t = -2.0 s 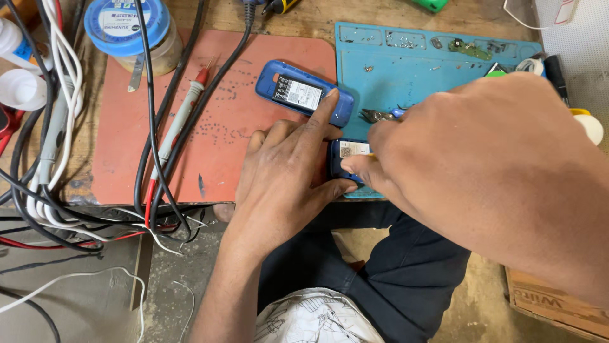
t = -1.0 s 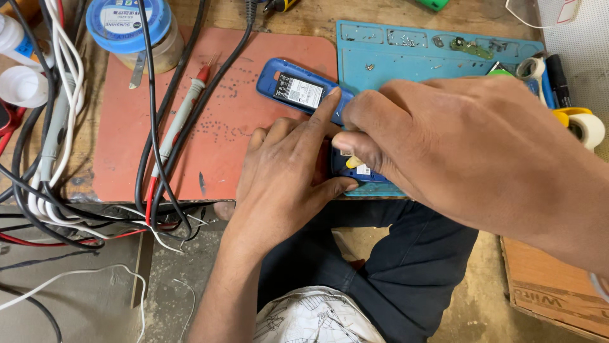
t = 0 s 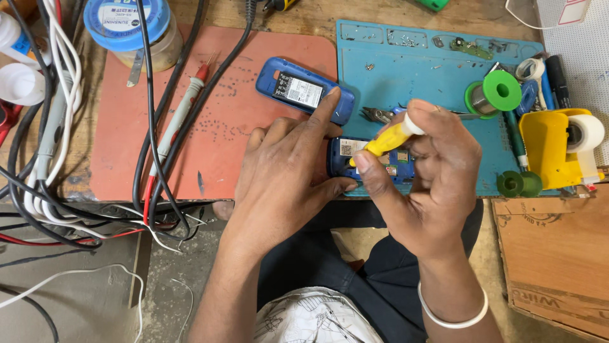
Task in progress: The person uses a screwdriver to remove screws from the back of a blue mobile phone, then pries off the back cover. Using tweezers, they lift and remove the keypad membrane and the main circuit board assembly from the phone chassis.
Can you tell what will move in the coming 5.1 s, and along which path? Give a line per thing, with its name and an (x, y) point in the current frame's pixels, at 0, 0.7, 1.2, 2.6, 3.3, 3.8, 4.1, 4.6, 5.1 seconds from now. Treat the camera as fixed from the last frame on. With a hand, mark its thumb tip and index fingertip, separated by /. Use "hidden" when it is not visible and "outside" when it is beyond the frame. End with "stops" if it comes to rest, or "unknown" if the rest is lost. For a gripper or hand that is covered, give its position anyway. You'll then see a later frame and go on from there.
blue mobile phone body: (375, 160) (367, 159) (378, 157) (426, 100) (385, 133) (407, 107) (410, 107) (379, 133) (349, 180)
yellow screwdriver: (384, 143) (398, 139) (484, 132) (500, 117) stops
left hand: (350, 190)/(330, 88) (354, 189)/(332, 88) (354, 186)/(340, 97) (263, 60)/(307, 30) (302, 82)/(343, 54) (310, 67)/(345, 45) (329, 74)/(376, 52) (288, 115)/(385, 69) (280, 154)/(343, 118)
right hand: (366, 162)/(421, 107) (379, 153)/(451, 112) (475, 142)/(494, 102) (433, 139)/(461, 122) (409, 170)/(430, 159) (442, 149)/(465, 111) (445, 151)/(457, 112) (422, 174)/(445, 150) (504, 142)/(525, 132)

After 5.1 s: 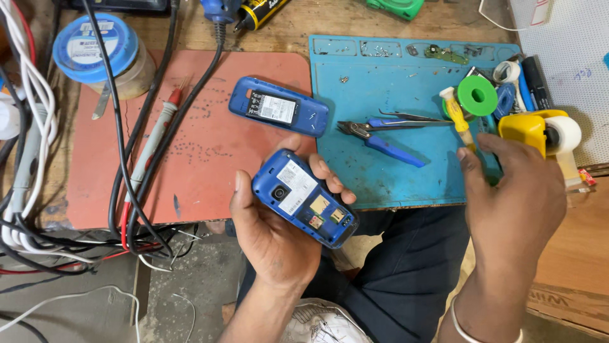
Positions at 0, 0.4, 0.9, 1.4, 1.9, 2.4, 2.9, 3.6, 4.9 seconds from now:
blue mobile phone body: (304, 199) (344, 173) (352, 177) (324, 179) (329, 178) (332, 175) (324, 176) (339, 180) (364, 162)
yellow screwdriver: (461, 124) (477, 109) (496, 132) (359, 136) (340, 126) (328, 124) (350, 126) (454, 105) (447, 107)
left hand: (231, 178)/(296, 138) (342, 182)/(309, 131) (336, 208)/(292, 123) (325, 209)/(264, 115) (325, 209)/(263, 117) (323, 211)/(261, 118) (322, 211)/(261, 117) (325, 215)/(273, 127) (338, 192)/(312, 120)
right hand: (464, 150)/(483, 140) (479, 141)/(507, 117) (443, 154)/(555, 130) (332, 161)/(410, 117) (320, 150)/(372, 102) (311, 146)/(362, 93) (330, 146)/(386, 92) (458, 129)/(467, 100) (409, 189)/(418, 164)

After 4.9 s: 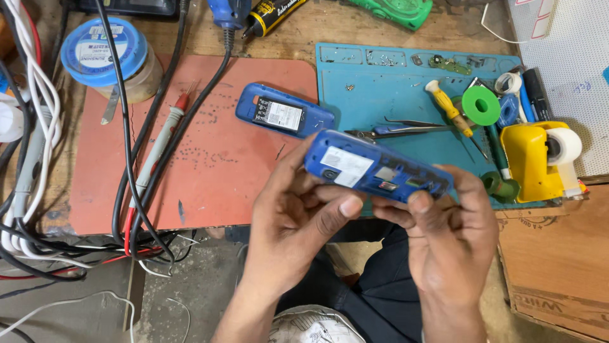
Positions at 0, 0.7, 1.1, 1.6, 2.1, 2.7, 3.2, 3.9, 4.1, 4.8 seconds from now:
blue mobile phone body: (377, 171) (311, 148) (313, 155) (319, 158) (342, 164) (379, 184) (372, 178) (384, 178) (381, 179) (399, 192)
blue phone front cover with keypad: hidden (301, 146) (304, 154) (309, 155) (332, 163) (368, 183) (363, 177) (371, 178) (370, 178) (386, 181)
left hand: (353, 202)/(324, 129) (320, 153)/(264, 77) (320, 159)/(273, 80) (337, 166)/(285, 80) (347, 194)/(309, 89) (365, 259)/(364, 146) (368, 252)/(364, 150) (367, 247)/(352, 173) (361, 247)/(348, 163) (375, 255)/(418, 162)
right hand: (421, 199)/(429, 174) (346, 225)/(356, 188) (342, 231)/(352, 192) (339, 231)/(354, 186) (348, 222)/(364, 169) (372, 244)/(390, 195) (371, 236)/(385, 190) (378, 196)/(383, 194) (379, 197)/(405, 166) (422, 176)/(428, 157)

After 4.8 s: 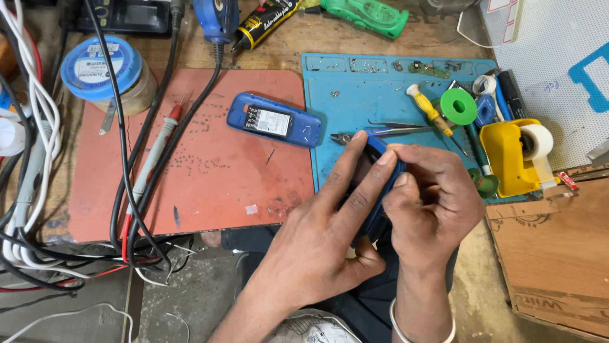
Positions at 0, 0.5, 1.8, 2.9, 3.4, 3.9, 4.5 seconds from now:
blue mobile phone body: (379, 186) (343, 161) (366, 208) (349, 194) (360, 182) (342, 168) (351, 177)
blue phone front cover with keypad: (366, 176) (336, 168) (360, 213) (338, 198) (348, 185) (331, 166) (336, 180)
left hand: (360, 247)/(392, 156) (340, 195)/(328, 113) (371, 236)/(348, 188) (358, 223)/(338, 171) (387, 214)/(353, 154) (358, 181)/(320, 150) (353, 220)/(334, 173)
right hand: (400, 170)/(405, 153) (358, 222)/(375, 191) (386, 227)/(389, 195) (360, 210)/(374, 171) (351, 226)/(384, 181) (343, 221)/(370, 169) (329, 236)/(348, 161)

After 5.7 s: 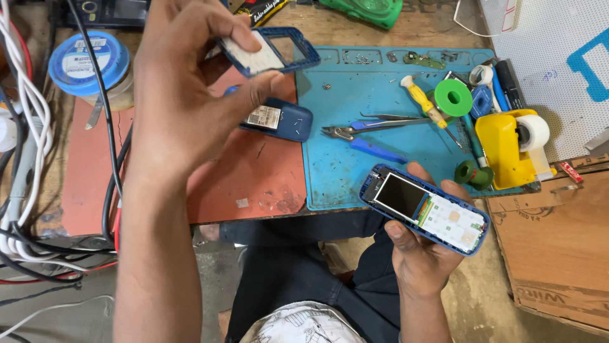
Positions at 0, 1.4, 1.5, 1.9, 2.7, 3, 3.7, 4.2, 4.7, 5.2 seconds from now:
blue mobile phone body: (424, 210) (304, 181) (286, 166) (273, 157) (272, 172) (276, 167) (274, 160) stops
blue phone front cover with keypad: (269, 50) (250, 65) stops
curved metal tweezers: (395, 117) (395, 117) (395, 117) (395, 117) (386, 123) (382, 118) (461, 98) (386, 245) (343, 262) (343, 249)
white keypad membrane: (452, 224) (307, 218) (290, 204) (277, 192) (275, 209) (279, 205) (277, 197) stops
left hand: (279, 83)/(246, 48) (250, 163)/(326, 155) (233, 145)/(310, 149) (226, 140)/(300, 143) (222, 152)/(294, 146) (227, 148)/(299, 144) (229, 140)/(293, 134) (230, 137)/(294, 130) (228, 137)/(294, 142) (229, 135)/(286, 139)
right hand: (389, 227)/(446, 185) (333, 221)/(334, 191) (333, 219)/(349, 185) (312, 217)/(343, 183) (385, 129)/(384, 107) (380, 131)/(378, 109) (465, 106)/(487, 77) (369, 239)/(359, 199) (291, 244)/(310, 224) (289, 239)/(301, 227)

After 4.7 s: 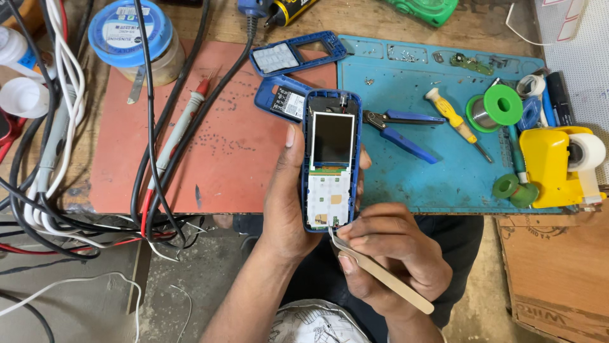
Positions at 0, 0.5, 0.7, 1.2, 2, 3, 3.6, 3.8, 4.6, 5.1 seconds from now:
blue mobile phone body: (331, 160) (328, 158) (327, 158) (319, 154) (322, 155) (321, 152) (314, 149) (312, 151) (335, 155) (351, 142)
curved metal tweezers: (381, 273) (377, 257) (375, 256) (359, 259) (371, 250) (353, 254) (347, 260) (346, 264) (395, 254) (410, 243)
white keypad membrane: (328, 199) (325, 197) (323, 196) (316, 189) (321, 192) (318, 187) (319, 183) (319, 184) (334, 187) (348, 179)
left hand: (283, 132)/(352, 143) (284, 129)/(344, 139) (281, 131)/(344, 142) (277, 127)/(335, 141) (280, 129)/(333, 131) (282, 128)/(330, 128) (275, 128)/(321, 123) (272, 129)/(318, 118) (296, 133)/(337, 110) (333, 202)/(328, 96)
right hand: (340, 253)/(364, 234) (336, 247)/(352, 235) (332, 241)/(347, 236) (317, 235)/(331, 236) (332, 239)/(347, 234) (315, 231)/(327, 232) (306, 244)/(327, 231) (310, 239)/(325, 231) (354, 221)/(367, 210) (369, 218)/(384, 207)

